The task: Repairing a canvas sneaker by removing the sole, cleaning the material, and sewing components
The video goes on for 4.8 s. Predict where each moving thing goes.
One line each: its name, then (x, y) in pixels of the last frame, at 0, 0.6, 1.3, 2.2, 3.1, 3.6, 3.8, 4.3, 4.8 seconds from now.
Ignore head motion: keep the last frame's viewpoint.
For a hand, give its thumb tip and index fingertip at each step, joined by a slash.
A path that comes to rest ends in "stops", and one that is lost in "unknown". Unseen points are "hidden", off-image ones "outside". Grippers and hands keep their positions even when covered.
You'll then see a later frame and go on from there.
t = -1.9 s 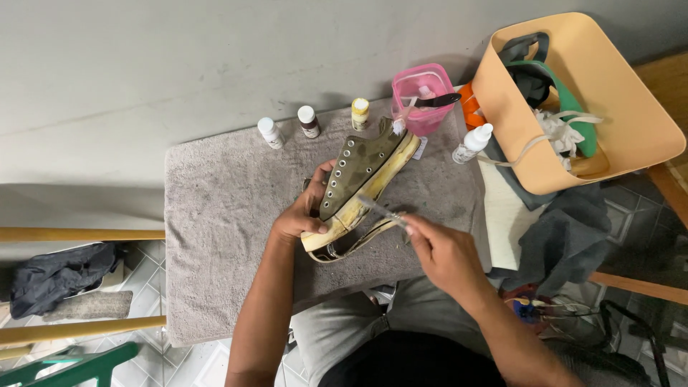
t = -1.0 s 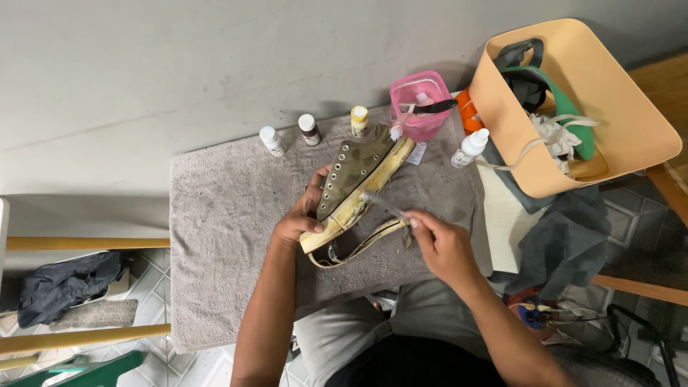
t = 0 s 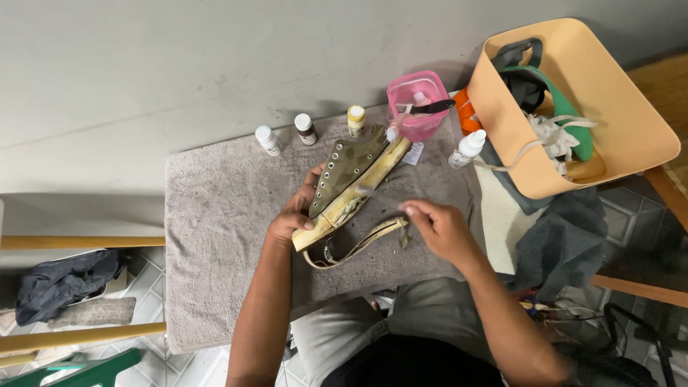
olive canvas sneaker: (350, 183) (349, 183) (350, 183) (348, 186) (353, 192) (353, 192) (353, 192) (353, 192) (355, 200)
clear toothbrush: (385, 201) (410, 176) (387, 187) (395, 189) (394, 190) (401, 191) (397, 191) (395, 192) (396, 197)
right hand: (410, 211)/(403, 206) (428, 189)/(423, 187) (411, 197)/(405, 198) (421, 197)/(413, 201) (417, 200)/(408, 205) (421, 202)/(412, 206) stops

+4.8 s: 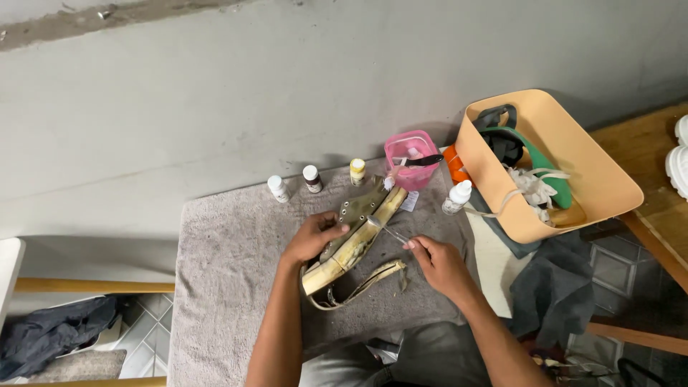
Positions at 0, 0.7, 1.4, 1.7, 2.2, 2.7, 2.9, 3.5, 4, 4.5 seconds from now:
clear toothbrush: (391, 233) (396, 236) (393, 236) (396, 233) (387, 234) (400, 217) (398, 223) (403, 219) (383, 244) (377, 257)
left hand: (350, 227)/(343, 230) (342, 228)/(348, 212) (324, 225)/(327, 208) (335, 228)/(341, 212) (333, 228)/(340, 211) (333, 229)/(342, 214) (333, 228)/(342, 213) (332, 228)/(341, 211) (333, 227)/(340, 216) (338, 230)/(343, 223)
right hand: (412, 241)/(405, 247) (416, 236)/(413, 247) (417, 242)/(413, 249) (420, 234)/(418, 244) (416, 239)/(413, 249) (423, 217)/(425, 230) (424, 223)/(421, 233) (424, 231)/(423, 244) (408, 252)/(405, 269) (396, 269)/(400, 286)

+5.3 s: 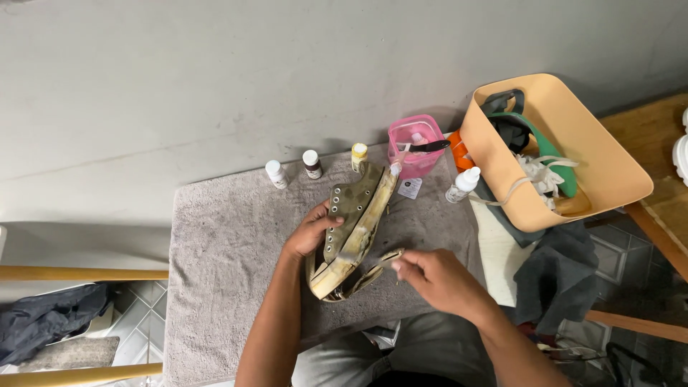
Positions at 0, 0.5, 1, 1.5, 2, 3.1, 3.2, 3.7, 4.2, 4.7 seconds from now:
clear toothbrush: (371, 262) (383, 250) (377, 246) (387, 229) (392, 226) (401, 220) (402, 218) (403, 204) (411, 191) (408, 188)
right hand: (399, 257)/(402, 273) (410, 253)/(409, 269) (410, 248)/(406, 262) (417, 229)/(414, 244) (418, 228)/(415, 238) (422, 226)/(421, 240) (425, 223)/(423, 236) (425, 212)/(423, 226) (429, 202)/(427, 217) (428, 202)/(426, 217)

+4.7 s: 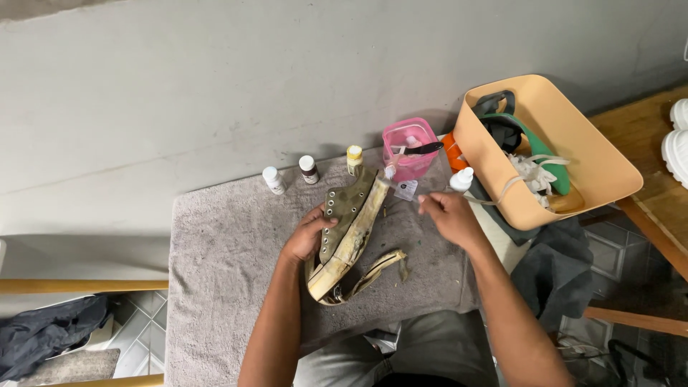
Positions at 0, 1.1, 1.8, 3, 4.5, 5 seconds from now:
olive canvas sneaker: (347, 229) (347, 231) (347, 230) (361, 234) (390, 252) (392, 253)
clear toothbrush: (403, 192) (378, 256) (374, 267) (426, 231) (380, 351) (448, 320)
cream rubber sole strip: (357, 286) (357, 286) (357, 286) (357, 286) (283, 249) (285, 253)
left hand: (334, 221)/(341, 208) (336, 223)/(342, 210) (336, 225)/(339, 216) (340, 234)/(353, 215) (289, 280)/(283, 268) (413, 266)/(389, 242)
right hand: (423, 205)/(421, 220) (399, 274)/(403, 288) (398, 279)/(411, 287) (412, 270)/(416, 264) (383, 321)/(411, 325) (433, 334)/(455, 316)

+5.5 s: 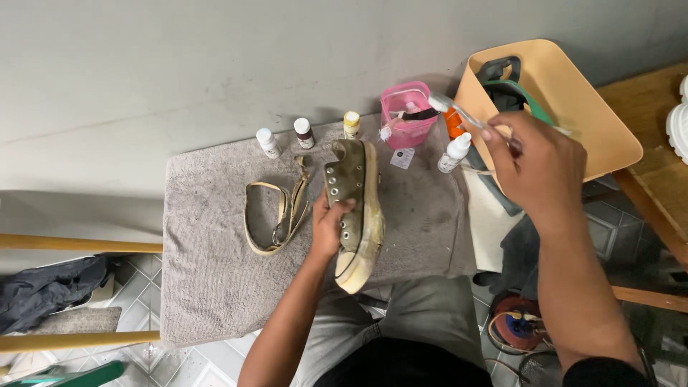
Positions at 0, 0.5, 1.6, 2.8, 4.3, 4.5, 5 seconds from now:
olive canvas sneaker: (356, 213) (352, 209) (369, 192) stops
clear toothbrush: (471, 118) (410, 111) (416, 113) stops
cream rubber sole strip: (276, 213) (276, 213) (276, 207) (317, 237) stops
left hand: (349, 203)/(350, 201) (350, 201)/(347, 199) (266, 227)/(266, 229) (364, 280)/(355, 274) (373, 268)/(384, 245) (372, 268)/(383, 247) (373, 262)/(390, 241)
right hand: (484, 130)/(491, 133) (435, 108)/(429, 109) (473, 273)/(464, 264) (376, 274)/(375, 256) (379, 251)/(400, 266) (382, 246)/(395, 262) (381, 246)/(401, 260)

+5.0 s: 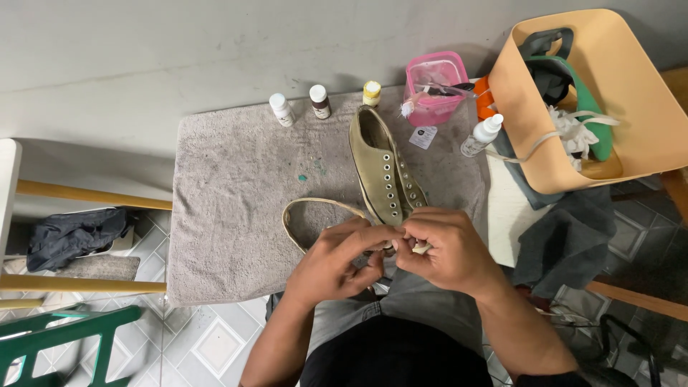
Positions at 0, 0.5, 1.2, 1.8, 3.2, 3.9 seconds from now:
cream rubber sole strip: (326, 216) (325, 215) (326, 214) (326, 214) (311, 221) (308, 219)
left hand: (382, 250)/(402, 232) (380, 248)/(396, 224) (383, 248)/(393, 223) (385, 252)/(397, 226) (388, 255)/(384, 223) (389, 250)/(384, 222)
right hand: (392, 234)/(413, 250) (392, 243)/(401, 248) (397, 232)/(400, 249) (392, 242)/(393, 247) (401, 239)/(400, 245) (393, 239)/(390, 241)

